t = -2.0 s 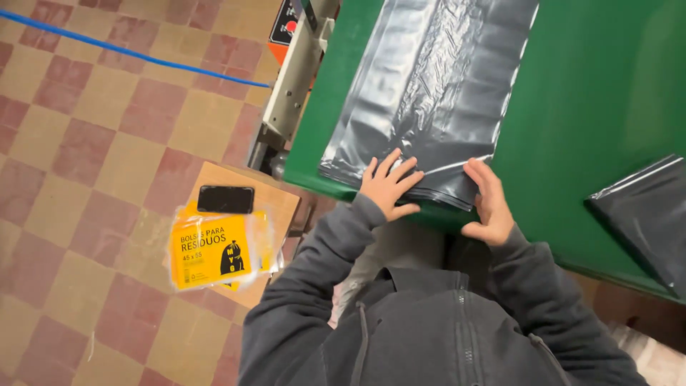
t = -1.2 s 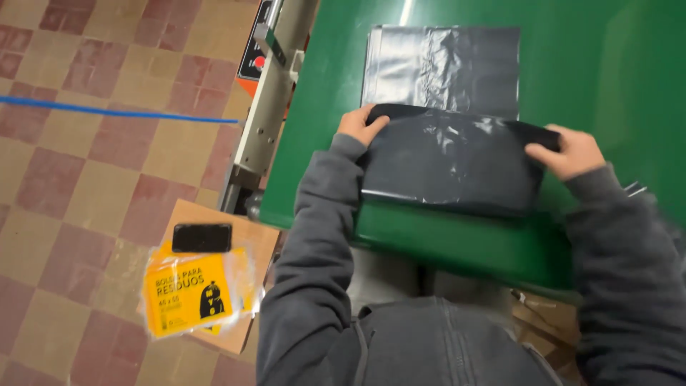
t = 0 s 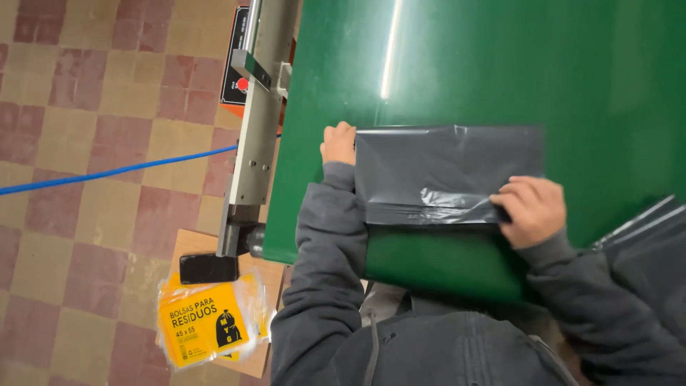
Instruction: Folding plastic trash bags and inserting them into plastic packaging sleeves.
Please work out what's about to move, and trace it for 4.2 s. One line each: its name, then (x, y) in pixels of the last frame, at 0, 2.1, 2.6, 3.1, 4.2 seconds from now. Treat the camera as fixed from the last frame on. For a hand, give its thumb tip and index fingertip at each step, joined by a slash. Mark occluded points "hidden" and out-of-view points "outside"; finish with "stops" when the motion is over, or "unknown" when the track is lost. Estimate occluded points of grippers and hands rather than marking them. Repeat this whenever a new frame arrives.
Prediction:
stack of black trash bags: (450, 175) hidden hidden (548, 216) (502, 250)
yellow printed packaging sleeve: hidden (199, 269) (207, 260) (200, 233) (434, 158)
left hand: (361, 139)/(359, 135) (240, 258)/(237, 258) (252, 255)/(234, 253) (222, 240)/(226, 234) (469, 205)/(461, 195)

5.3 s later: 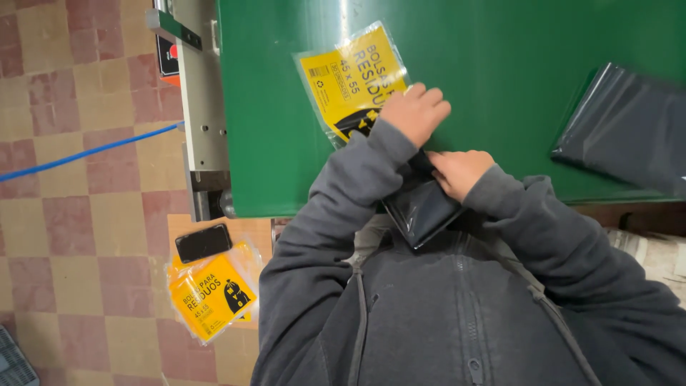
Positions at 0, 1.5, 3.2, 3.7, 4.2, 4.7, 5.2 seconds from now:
stack of black trash bags: (421, 204) (601, 168) hidden hidden hidden hidden hidden
stack of black trash bags: (627, 129) (627, 129) hidden hidden (540, 110) (602, 155) (567, 167)
yellow printed packaging sleeve: (354, 86) (510, 213) hidden (431, 175) stops
yellow printed packaging sleeve: (212, 297) (212, 297) (222, 244) (215, 265) (182, 300) (476, 117) (489, 81)
left hand: (436, 117)/(438, 112) (473, 191)/(476, 163) (249, 230)/(234, 235) (238, 247)/(235, 252) (177, 297)/(178, 295) (494, 157)/(484, 143) (514, 130)/(511, 124)
right hand: (435, 175)/(432, 161) (619, 268)/outside unknown

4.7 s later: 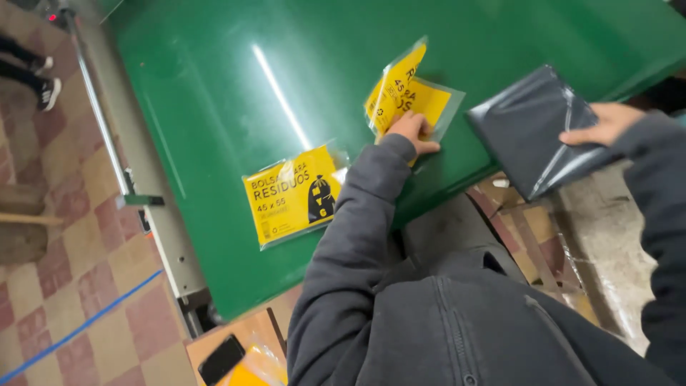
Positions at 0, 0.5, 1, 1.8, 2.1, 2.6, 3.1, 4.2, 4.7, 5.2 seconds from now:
stack of black trash bags: (541, 131) (512, 140) (465, 159) (521, 91) (643, 51) outside (651, 265) hidden hidden hidden
yellow printed packaging sleeve: (295, 195) (295, 195) (295, 195) (295, 195) (295, 195) (295, 195) (295, 195) (337, 85) (531, 187) (656, 284)
yellow printed packaging sleeve: (409, 102) (414, 68) (432, 48) (484, 82) (541, 112) (613, 202) (611, 243) outside outside outside
left hand: (435, 138)/(424, 127) (448, 111)/(444, 106) (475, 91)/(471, 87) (485, 86)/(512, 27) (513, 96)/(526, 68) (608, 124)/(639, 121) (598, 233)/(647, 225) (353, 36)/(353, 31) (550, 130)/(563, 132) outside
right hand: (562, 139)/(565, 128) (541, 154)/(539, 128) (479, 149)/(481, 117) (538, 91)/(533, 78) (662, 133)/outside (670, 206)/outside (632, 292)/(667, 284) outside (581, 244)/outside outside

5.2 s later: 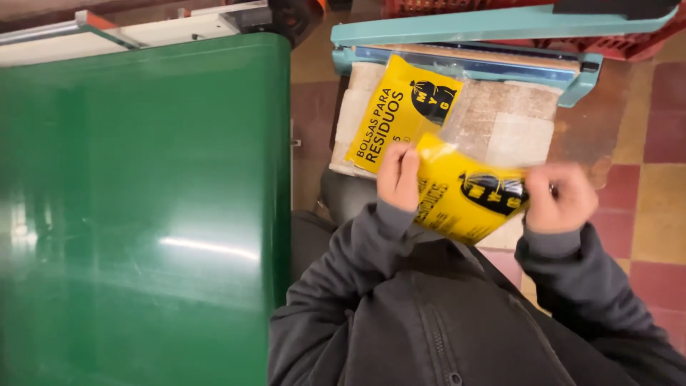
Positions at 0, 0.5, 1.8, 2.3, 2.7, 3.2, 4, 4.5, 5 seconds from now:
yellow printed packaging sleeve: (469, 195) (489, 124) (499, 89) (498, 94) (497, 104) (496, 105) (490, 91) stops
yellow printed packaging sleeve: (407, 113) (418, 116) (414, 105) (413, 98) (406, 93) (400, 99) (404, 86) (408, 85) (412, 81)
light blue heat sealer arm: (504, 24) (504, 24) (504, 24) (504, 24) (500, 23) (464, 54) (455, 34) (463, 37) (471, 36)
left hand: (412, 155)/(415, 153) (391, 63)/(383, 64) (384, 51)/(375, 59) (441, 79)/(416, 36) (473, 110)/(453, 61) (494, 130)/(489, 80) (439, 95)/(413, 53) (429, 115)/(402, 75) (420, 123)/(395, 84)
right hand: (530, 173)/(533, 174) (540, 75)/(539, 78) (453, 104)/(463, 60) (450, 110)/(463, 61) (524, 23)/(529, 12) (512, 38)/(517, 28) (518, 17)/(523, 3) (538, 37)/(540, 24) (547, 36)/(547, 26)

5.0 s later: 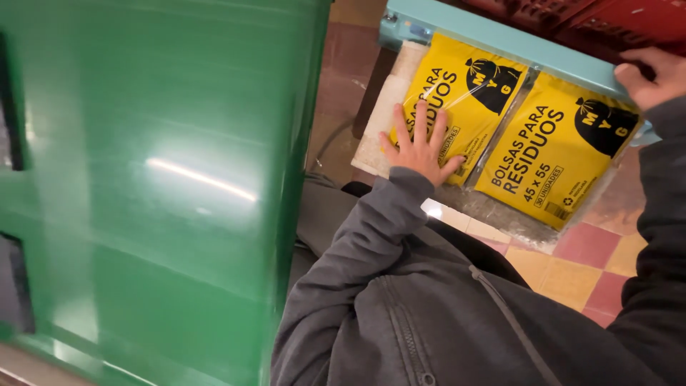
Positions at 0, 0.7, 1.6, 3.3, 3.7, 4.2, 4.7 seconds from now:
yellow printed packaging sleeve: (459, 105) (457, 113) (459, 130) hidden hidden hidden hidden
light blue heat sealer arm: (531, 48) (526, 52) (337, 238) stops
stack of black trash bags: (9, 107) (9, 107) (9, 107) (197, 190) (193, 231) (254, 197) (231, 213)
left hand: (459, 159)/(440, 111) (438, 102)/(399, 77) (428, 117)/(417, 111) (291, 244)/(286, 229) (279, 280)/(271, 263) (247, 260)/(237, 264) (232, 265)/(243, 275)
right hand: (626, 74)/(628, 60) (612, 67)/(626, 49) (582, 156)/(631, 143) (436, 105)/(435, 89) (365, 56)/(360, 57) (229, 124)/(236, 85) (178, 140)/(171, 132)

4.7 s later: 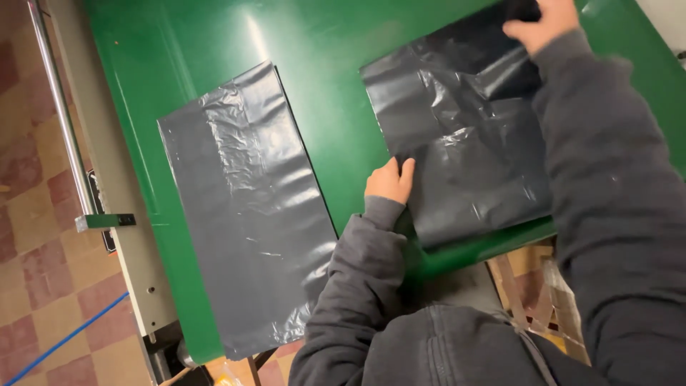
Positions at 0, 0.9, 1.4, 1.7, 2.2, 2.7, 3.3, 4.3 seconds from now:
stack of black trash bags: (461, 129) (522, 162) (482, 164) (518, 161) (515, 189) stops
stack of black trash bags: (249, 209) (249, 209) (249, 209) (249, 209) (235, 229) (208, 231) (274, 198) (257, 237)
left hand: (412, 162)/(399, 175) (444, 232)/(459, 202) (459, 179)/(469, 179) (475, 166)/(455, 167) (374, 292)/(363, 248) (215, 284)/(216, 268) (237, 190)/(235, 186) (225, 209)/(219, 209)
right hand: (506, 30)/(511, 17) (492, 239)/(493, 199) (507, 230)/(495, 216) (554, 191)/(562, 178) (420, 279)/(432, 238) (366, 268)/(355, 259) (351, 116)/(360, 85) (352, 225)/(330, 218)

